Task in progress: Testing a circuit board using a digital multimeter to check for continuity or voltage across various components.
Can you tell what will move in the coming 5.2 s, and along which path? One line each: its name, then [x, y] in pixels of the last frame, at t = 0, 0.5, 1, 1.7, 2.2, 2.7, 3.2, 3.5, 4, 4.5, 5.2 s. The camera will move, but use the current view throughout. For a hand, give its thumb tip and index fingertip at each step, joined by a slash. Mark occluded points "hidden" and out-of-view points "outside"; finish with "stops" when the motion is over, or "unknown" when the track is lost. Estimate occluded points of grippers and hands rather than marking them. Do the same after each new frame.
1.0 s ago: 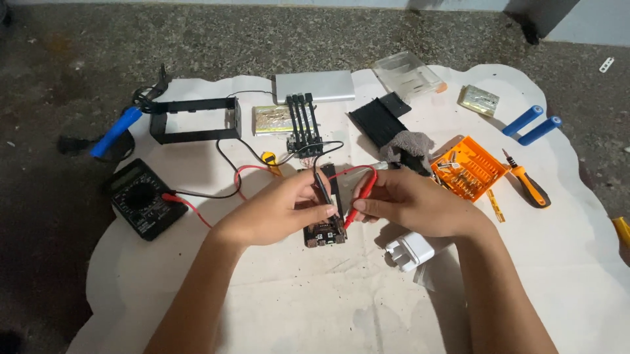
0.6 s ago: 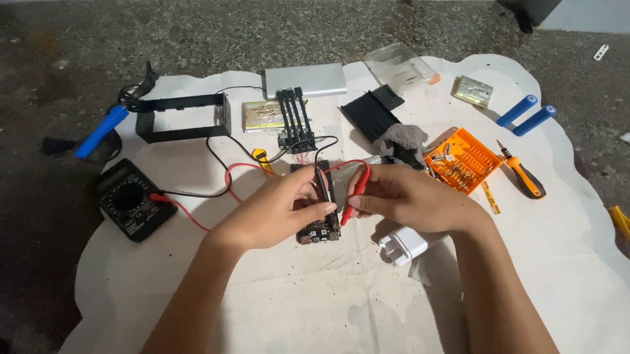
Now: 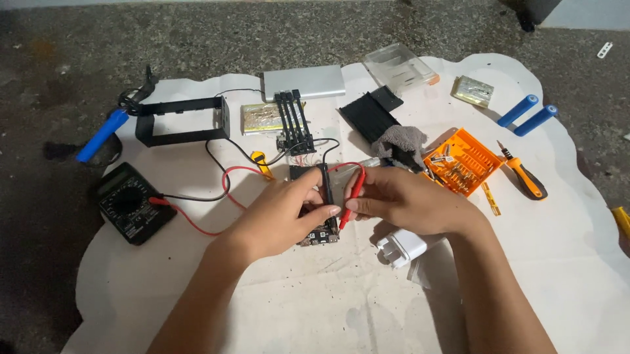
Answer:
black multimeter probe: [327, 190] [326, 192] [325, 191] [326, 191] [324, 190] [325, 191] [325, 190] [325, 190] [325, 191] [320, 191] [303, 183]
red multimeter probe: [353, 196] [352, 198] [352, 198] [353, 196] [353, 196] [352, 195] [352, 197] [352, 199] [352, 200] [353, 198] [338, 190]
left hand: [330, 213]/[329, 198] [326, 213]/[325, 199] [327, 213]/[326, 197] [325, 212]/[326, 198] [325, 213]/[326, 196] [324, 213]/[326, 198] [326, 213]/[327, 198] [326, 213]/[326, 198] [325, 213]/[326, 199] [323, 209]/[324, 197] [309, 200]/[311, 192]
right hand: [340, 210]/[334, 210] [343, 208]/[337, 207] [344, 207]/[339, 207] [343, 206]/[338, 204] [343, 206]/[338, 207] [346, 207]/[342, 209] [345, 207]/[342, 209] [346, 212]/[343, 212] [346, 213]/[343, 212] [346, 207]/[342, 209] [325, 208]/[328, 202]

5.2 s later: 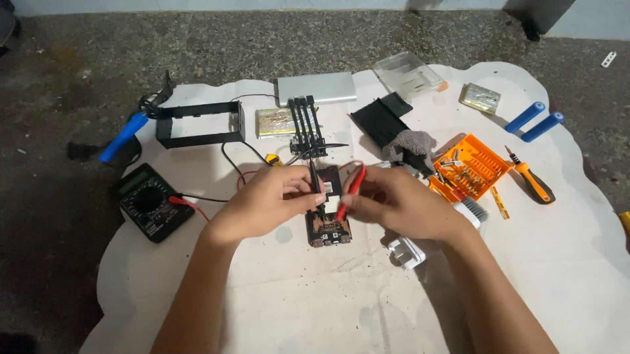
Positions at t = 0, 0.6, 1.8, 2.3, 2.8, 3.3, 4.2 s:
black multimeter probe: [316, 185] [300, 162] [311, 157] [321, 163] stops
red multimeter probe: [351, 192] [354, 173] [364, 161] [358, 168] [357, 166] [362, 162] [362, 161]
left hand: [323, 201]/[324, 194] [305, 178]/[303, 170] [321, 166]/[309, 166] [332, 170]/[317, 176] [331, 172]/[323, 171] [329, 171]/[324, 169] [330, 169]/[327, 166]
right hand: [339, 209]/[341, 204] [347, 188]/[347, 180] [349, 172]/[347, 161] [348, 175]/[348, 170] [346, 175]/[354, 174] [349, 171]/[352, 165] [352, 168]/[357, 163]

